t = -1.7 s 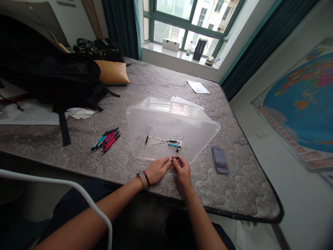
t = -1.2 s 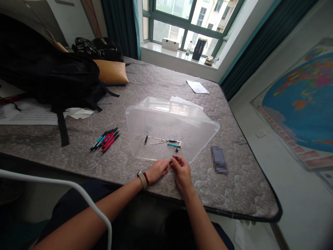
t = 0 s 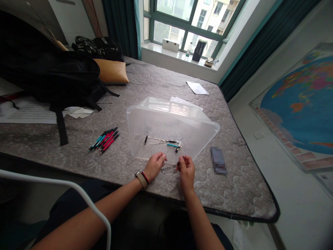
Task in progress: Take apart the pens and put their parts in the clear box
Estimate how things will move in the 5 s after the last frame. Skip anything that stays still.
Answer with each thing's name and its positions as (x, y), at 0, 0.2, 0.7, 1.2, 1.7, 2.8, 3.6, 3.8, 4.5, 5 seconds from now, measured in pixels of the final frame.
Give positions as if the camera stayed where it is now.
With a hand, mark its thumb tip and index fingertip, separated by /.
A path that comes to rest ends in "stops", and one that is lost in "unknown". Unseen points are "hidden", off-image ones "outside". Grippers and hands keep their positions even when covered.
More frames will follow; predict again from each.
thin white ink refill: hidden hidden hidden hidden hidden (176, 159) (170, 162) (172, 153) (153, 160) (184, 150)
left hand: (167, 155)/(166, 161) (162, 151)/(163, 156) (168, 158)/(169, 164) (172, 164)/(172, 172) (166, 153)/(168, 156) (171, 162)/(171, 166) (170, 168)/(171, 172) (167, 163)/(166, 166) (141, 149)/(146, 155) (145, 150)/(149, 156)
right hand: (180, 158)/(180, 158) (168, 161)/(169, 165) (173, 159)/(171, 160) (176, 158)/(174, 159) (165, 166)/(166, 170) (183, 157)/(181, 155) (169, 160)/(167, 160) (170, 153)/(168, 153) (165, 154)/(163, 156) (170, 154)/(174, 148)

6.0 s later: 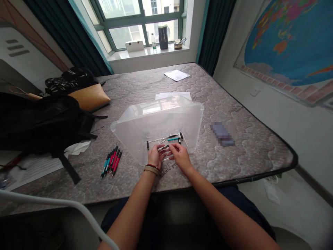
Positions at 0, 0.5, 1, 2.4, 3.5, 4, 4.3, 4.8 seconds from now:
black pen barrel: (163, 148) (179, 141) (181, 141) (179, 138) stops
left hand: (160, 145)/(162, 147) (169, 146)/(169, 153) (159, 147)/(160, 148) (170, 146)/(171, 146) (168, 145)/(168, 144) (169, 145)/(168, 145) stops
right hand: (169, 145)/(168, 147) (176, 143)/(177, 144) (177, 145)/(180, 135) (170, 148)/(170, 148) (170, 147)/(171, 148) stops

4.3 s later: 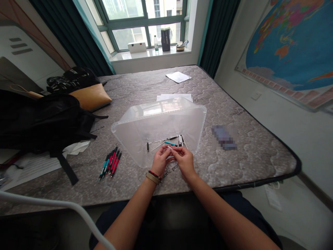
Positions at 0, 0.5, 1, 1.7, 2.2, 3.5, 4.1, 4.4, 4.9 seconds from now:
left hand: (171, 148)/(170, 147) (169, 148)/(171, 147) (170, 148)/(172, 147) (170, 148)/(172, 148) (171, 149)/(173, 148) (170, 148)/(172, 148) (160, 144)/(160, 145) (172, 151)/(170, 150) (163, 155)/(165, 157)
right hand: (173, 149)/(173, 149) (173, 149)/(172, 148) (174, 149)/(172, 149) (174, 148)/(172, 150) (175, 148)/(172, 151) (171, 150)/(171, 151) (176, 147)/(178, 142) (169, 154)/(168, 152) (179, 146)/(182, 137)

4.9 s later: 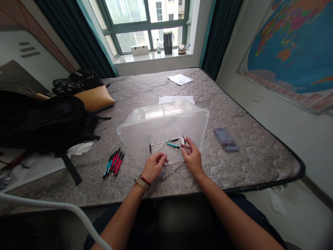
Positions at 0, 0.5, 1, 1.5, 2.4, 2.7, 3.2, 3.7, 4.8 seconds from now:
red pen: hidden hidden (115, 157) (111, 159) (175, 165) (176, 164) (174, 168) (174, 167) (161, 160)
black pen grip: hidden hidden hidden hidden (177, 163) (178, 163) (177, 166) (176, 165) (163, 156)
left hand: (166, 157)/(167, 159) (119, 154)/(118, 153) (128, 160)/(123, 154) (117, 162)/(114, 157) (174, 167)/(177, 163) (175, 166)/(177, 163) (178, 168)/(177, 167) (174, 167)/(173, 171) (165, 162)/(166, 161)
right hand: (181, 148)/(185, 139) (171, 164)/(167, 163) (172, 165)/(169, 165) (169, 165)/(169, 165) (180, 157)/(182, 168) (179, 159)/(183, 170) (180, 162)/(184, 170) (179, 163)/(181, 167) (183, 157)/(183, 160)

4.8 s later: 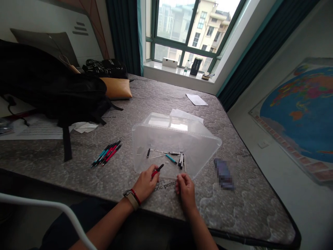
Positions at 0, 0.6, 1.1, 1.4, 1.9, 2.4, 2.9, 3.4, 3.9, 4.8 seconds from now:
red pen: (157, 170) (166, 183) (166, 182) (169, 180) (168, 180) (165, 183) (169, 181) (166, 180) (161, 178) (162, 179)
black pen grip: (161, 167) (170, 182) (174, 178) (175, 179) (174, 179) (173, 181) (176, 181) (179, 176) (186, 173) (174, 153)
left hand: (161, 173)/(162, 172) (169, 184)/(167, 188) (170, 183)/(170, 184) (168, 183)/(168, 186) (168, 184)/(169, 185) (168, 184)/(168, 185) (168, 184)/(169, 188) (165, 182)/(165, 188) (161, 177)/(163, 183) (162, 175)/(165, 180)
right hand: (179, 175)/(178, 178) (172, 178)/(172, 185) (171, 179)/(170, 185) (171, 180)/(170, 186) (171, 179)/(170, 185) (170, 180)/(170, 186) (170, 179)/(170, 187) (174, 177)/(174, 180) (186, 173)/(184, 172) (183, 173)/(178, 177)

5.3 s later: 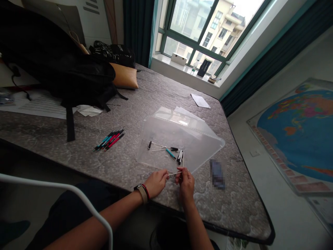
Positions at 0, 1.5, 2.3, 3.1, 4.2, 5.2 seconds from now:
red pen: (166, 175) (161, 166) (158, 169) (154, 167) (161, 165) (161, 165)
thin white ink refill: (174, 174) (169, 171) (170, 174) (159, 167) hidden hidden
left hand: (167, 175)/(168, 180) (162, 161)/(163, 164) (155, 157)/(167, 164) (151, 157)/(163, 168) (161, 157)/(167, 163) (157, 163)/(162, 166)
right hand: (185, 169)/(179, 168) (175, 169)/(174, 167) (170, 168)/(170, 173) (162, 167)/(160, 170) (161, 167)/(159, 173) (169, 168)/(168, 165)

